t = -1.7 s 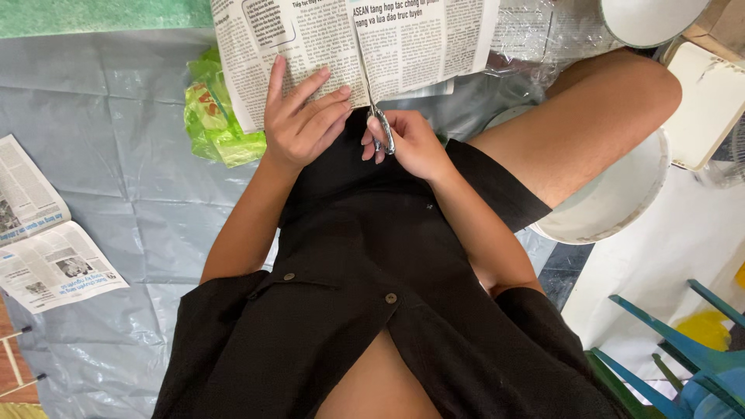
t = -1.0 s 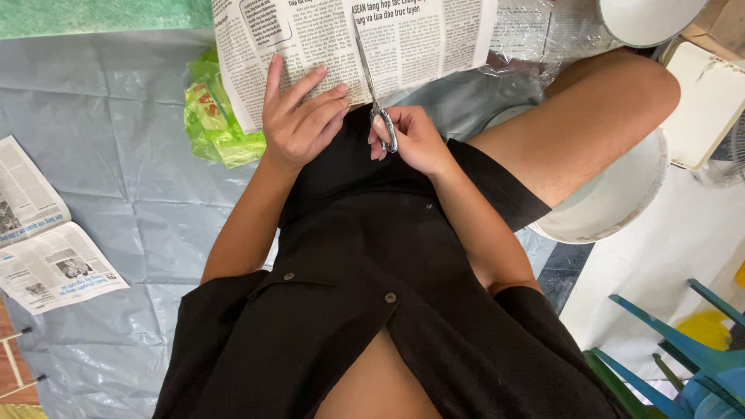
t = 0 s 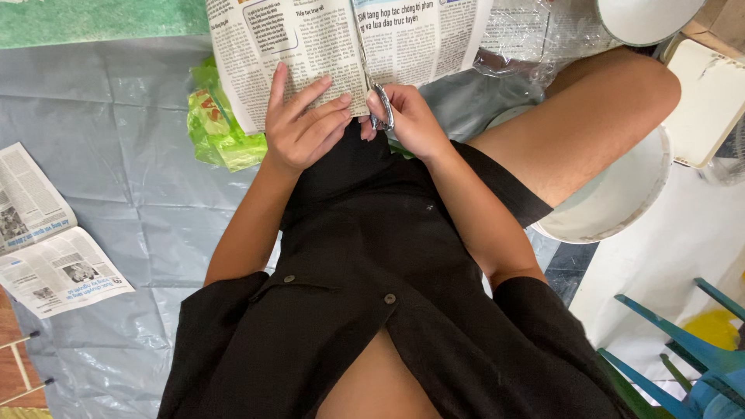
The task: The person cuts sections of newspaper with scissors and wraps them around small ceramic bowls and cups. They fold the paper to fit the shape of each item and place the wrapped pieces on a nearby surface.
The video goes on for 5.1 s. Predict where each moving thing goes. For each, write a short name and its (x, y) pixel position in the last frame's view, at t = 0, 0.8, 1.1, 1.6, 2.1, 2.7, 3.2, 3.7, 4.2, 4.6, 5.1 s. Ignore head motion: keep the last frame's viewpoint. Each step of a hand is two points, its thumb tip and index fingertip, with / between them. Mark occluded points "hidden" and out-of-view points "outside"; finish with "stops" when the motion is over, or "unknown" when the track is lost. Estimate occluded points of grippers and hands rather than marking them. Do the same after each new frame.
metal scissors: (377, 95) (376, 86) (381, 75) (380, 62) (377, 63) (390, 26) (380, 27) (395, 8) (416, 34) (404, 53) (394, 35)
newspaper section with red headline: (291, 49) (292, 45) (293, 49) (298, 52) (296, 51) (296, 50) (297, 48) (305, 53) (309, 55) (307, 55) (316, 58)
newspaper section with blue panels: (419, 40) (422, 37) (427, 39) (434, 32) (434, 30) (457, 28) (455, 28) (473, 29) (473, 29) (461, 36) (418, 18)
left hand: (351, 116)/(343, 112) (351, 116)/(342, 111) (354, 124)/(346, 120) (356, 129)/(349, 127) (356, 127)/(348, 126) (360, 140)/(356, 140) (360, 139)/(356, 137) (362, 150)/(361, 147) (363, 150)/(359, 148) (359, 146)/(352, 146) (358, 152)/(352, 149)
right hand: (368, 97)/(364, 117) (376, 91)/(365, 115) (380, 75)/(364, 101) (373, 63)/(370, 88) (366, 66)/(361, 79) (380, 19)/(367, 50) (370, 22)/(367, 53) outside/(375, 20) (422, 30)/(395, 68) (408, 46)/(392, 86) (404, 23)/(378, 65)

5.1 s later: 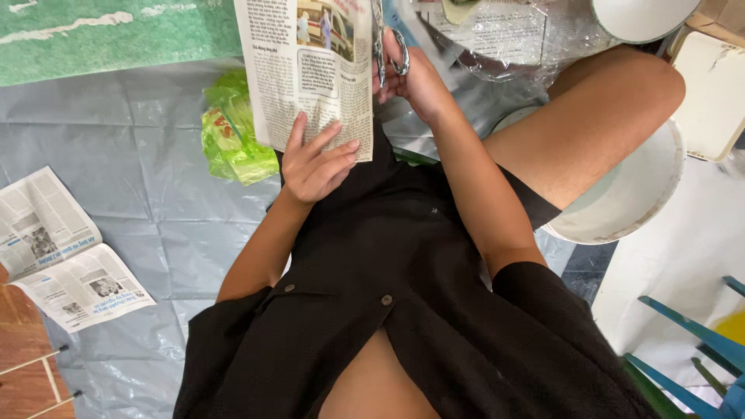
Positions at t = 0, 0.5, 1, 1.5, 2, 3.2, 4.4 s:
metal scissors: (385, 43) (421, 57) (402, 51) (493, 85) (506, 37) (500, 55) (363, 143)
newspaper section with red headline: (310, 70) (255, 54) (251, 70) (334, 113) (323, 111) (254, 100) (263, 137)
newspaper section with blue panels: (405, 26) (378, 43) (379, 73) (442, 135) (444, 119) (418, 113) (348, 59)
left hand: (355, 158)/(348, 155) (264, 117)/(262, 123) (245, 179)/(239, 158) (412, 69)/outside (400, 30)/(396, 0) (279, 15)/(275, 7) (279, 55)/(265, 58)
right hand: (394, 32)/(372, 73) (400, 75)/(402, 70) (384, 75)/(409, 55) (463, 116)/(497, 84) (489, 73)/(524, 43) (468, 92)/(488, 44) (378, 154)/(360, 173)

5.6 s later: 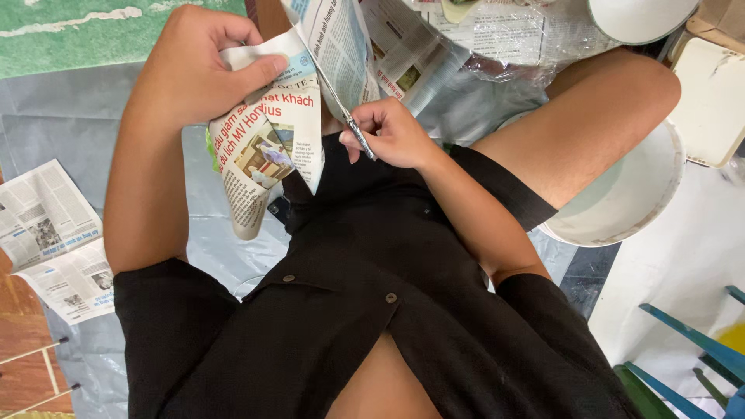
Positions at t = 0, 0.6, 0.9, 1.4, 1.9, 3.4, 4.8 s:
metal scissors: (353, 126) (366, 105) (359, 108) (405, 99) (431, 85) (429, 93) hidden
newspaper section with red headline: (265, 137) (219, 156) (243, 157) (252, 159) (259, 149) (278, 144) (412, 143)
newspaper section with blue panels: (335, 49) (320, 53) (317, 46) (362, 57) (390, 74) (398, 21) (398, 21)
left hand: (279, 64)/(266, 64) (223, 90)/(223, 95) (254, 88)/(258, 93) (274, 89)/(279, 93) (284, 83)/(290, 101) (311, 89)/(317, 97) (475, 47)/(493, 34)
right hand: (343, 135)/(353, 147) (354, 118)/(362, 108) (348, 137)/(364, 97) (408, 110)/(409, 96) (415, 82)/(423, 67) (410, 71)/(417, 75) (414, 145)/(403, 94)

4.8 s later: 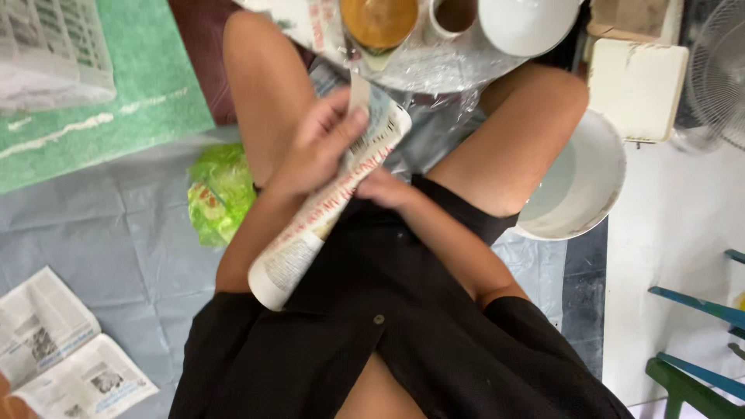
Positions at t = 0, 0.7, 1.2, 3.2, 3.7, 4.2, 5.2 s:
newspaper section with red headline: (332, 196) (292, 142) (298, 150) (250, 149) (254, 149) (256, 149) (246, 176)
left hand: (360, 110)/(376, 96) (181, 97)/(175, 102) (222, 153)/(219, 150) (201, 161)/(201, 159) (205, 160)/(208, 158) (209, 160)/(215, 162) (204, 184)/(196, 175)
right hand: (357, 190)/(342, 147) (372, 117)/(386, 95) (376, 115)/(376, 112) unknown

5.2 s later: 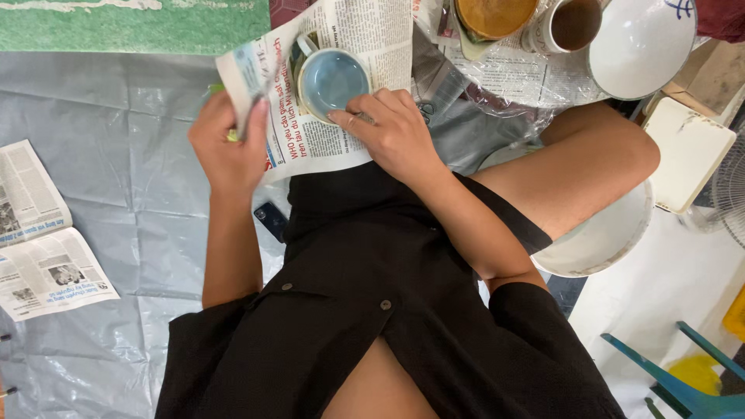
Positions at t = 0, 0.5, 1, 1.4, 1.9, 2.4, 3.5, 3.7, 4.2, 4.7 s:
newspaper section with red headline: (312, 111) (356, 55) (354, 67) (350, 59) (351, 56) (357, 51) (363, 63) (365, 66) (373, 73) (345, 84)
small blue ceramic cup: (333, 84) (338, 79) (346, 72) (341, 75) (341, 78) (338, 77) (334, 77) (336, 75) (343, 81) (335, 93)
left hand: (263, 105)/(258, 92) (341, 135)/(329, 96) (283, 133)/(300, 104) (304, 133)/(319, 124) (332, 89)/(317, 77) (312, 123)/(327, 92) (341, 128)/(326, 101) (342, 127)/(325, 103) (348, 129)/(328, 110) (334, 130)/(323, 110)
right hand: (354, 126)/(333, 113) (351, 132)/(336, 101) (360, 116)/(326, 97) (358, 118)/(323, 100) (358, 121)/(353, 114) (347, 162)/(354, 113) (401, 133)/(392, 119) (401, 127)/(399, 117) (393, 116)/(397, 114) (344, 110)/(343, 96)

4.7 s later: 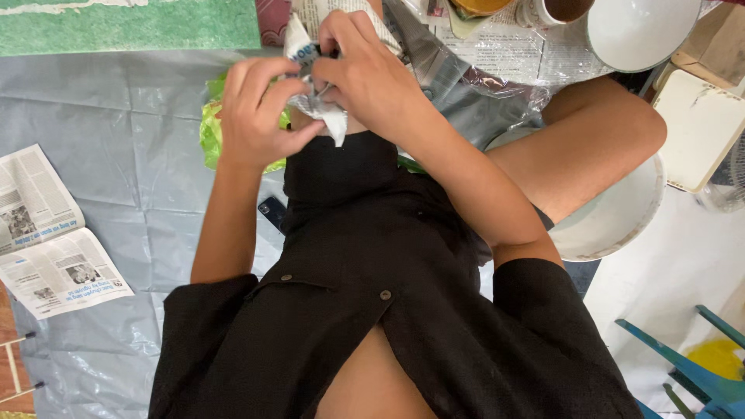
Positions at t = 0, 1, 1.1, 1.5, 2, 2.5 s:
newspaper section with red headline: (326, 70) (346, 59) (343, 58) (318, 65) (317, 80) (325, 86)
small blue ceramic cup: (317, 79) (330, 80) (329, 80) (326, 85) (323, 94) (332, 95)
left hand: (319, 118)/(306, 97) (349, 137)/(347, 112) (352, 138)/(347, 112) (346, 126)/(339, 113) (346, 132)/(290, 8) (348, 135)/(336, 17)
right hand: (327, 97)/(324, 82) (378, 39)/(381, 19) (374, 39)/(377, 21) (335, 78)/(334, 66) (332, 133)/(315, 95) (334, 157)/(334, 111)

